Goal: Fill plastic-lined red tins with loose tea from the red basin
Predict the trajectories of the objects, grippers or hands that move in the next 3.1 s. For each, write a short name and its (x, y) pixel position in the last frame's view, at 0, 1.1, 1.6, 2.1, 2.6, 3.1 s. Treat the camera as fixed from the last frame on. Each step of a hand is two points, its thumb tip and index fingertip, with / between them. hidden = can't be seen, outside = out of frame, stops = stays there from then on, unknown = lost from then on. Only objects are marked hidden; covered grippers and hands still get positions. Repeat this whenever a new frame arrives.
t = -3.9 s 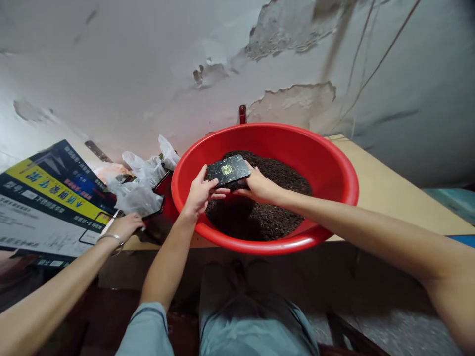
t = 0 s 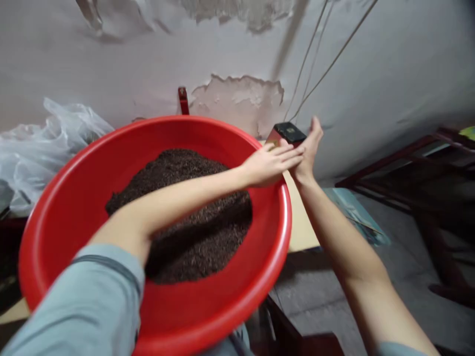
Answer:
red tea tin: (282, 145) (278, 154) stops
black tin lid with gold emblem: (290, 132) (281, 144) stops
red tea tin: hidden (37, 241) outside (49, 238) (176, 222) (173, 224)
clear plastic liner bag: hidden outside outside outside (176, 192) (175, 194)
left hand: (279, 169)/(301, 162) (22, 233)/(37, 221) outside outside/(6, 220) (169, 197)/(165, 191) (147, 184)/(162, 185)

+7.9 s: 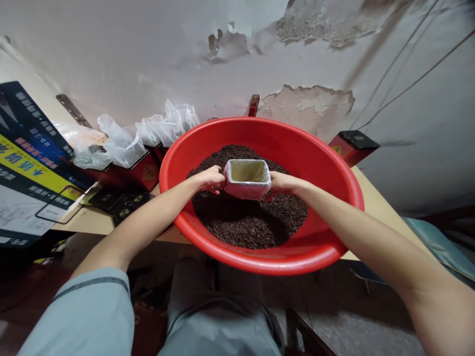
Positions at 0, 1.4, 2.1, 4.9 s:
red tea tin: (246, 185) (243, 181) (248, 182) (215, 173)
clear plastic liner bag: (247, 177) (244, 173) (248, 175) (216, 166)
left hand: (225, 186)/(225, 171) (220, 178)/(227, 169) (227, 186)/(233, 177) (201, 151)/(211, 150)
right hand: (256, 191)/(246, 181) (263, 174)/(257, 171) (263, 166)/(257, 164) unknown

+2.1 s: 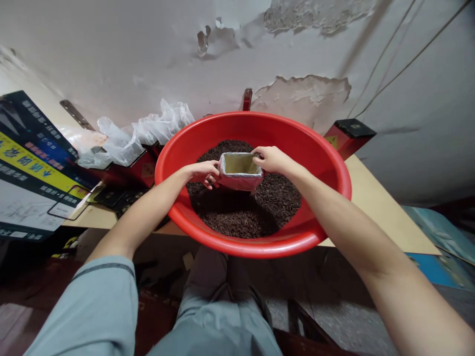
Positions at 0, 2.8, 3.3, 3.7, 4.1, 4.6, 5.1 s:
red tea tin: (240, 176) (210, 169) (209, 171) (211, 171) (206, 175) (212, 173) (214, 185)
clear plastic liner bag: (240, 169) (208, 162) (208, 165) (209, 166) (204, 173) (209, 171) (214, 176)
left hand: (219, 181)/(225, 172) (194, 148)/(205, 147) (201, 159)/(205, 156) (204, 161)/(201, 156) (202, 161)/(202, 159) (202, 157)/(205, 155) (213, 166)/(210, 168)

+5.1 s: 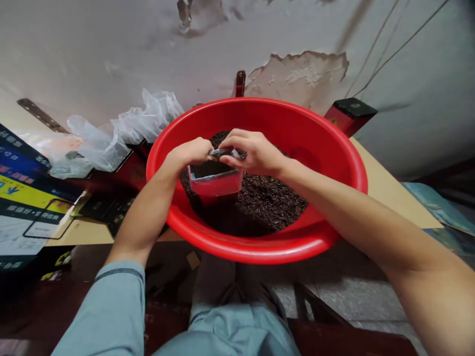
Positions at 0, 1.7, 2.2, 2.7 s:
red tea tin: (216, 183) (187, 186) stops
clear plastic liner bag: (215, 173) (185, 182) stops
left hand: (212, 162)/(209, 164) (250, 140)/(243, 145) unknown
right hand: (221, 157)/(218, 151) (260, 136)/(261, 142) unknown

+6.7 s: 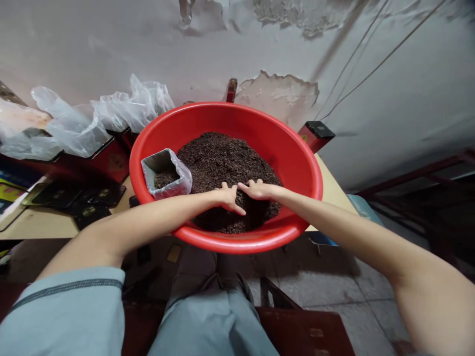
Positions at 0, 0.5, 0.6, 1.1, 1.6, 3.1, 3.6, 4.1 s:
red tea tin: (167, 177) (167, 177) (167, 177) (167, 177) (167, 177) (201, 184) (203, 185) (207, 187)
clear plastic liner bag: (166, 172) (166, 172) (166, 172) (166, 172) (166, 172) (204, 178) (206, 179) (210, 182)
left hand: (245, 216)/(234, 184) (241, 195)/(241, 172) (236, 190)/(239, 166) (174, 167)/(180, 145) (147, 167)/(163, 144) (182, 159)/(184, 158) stops

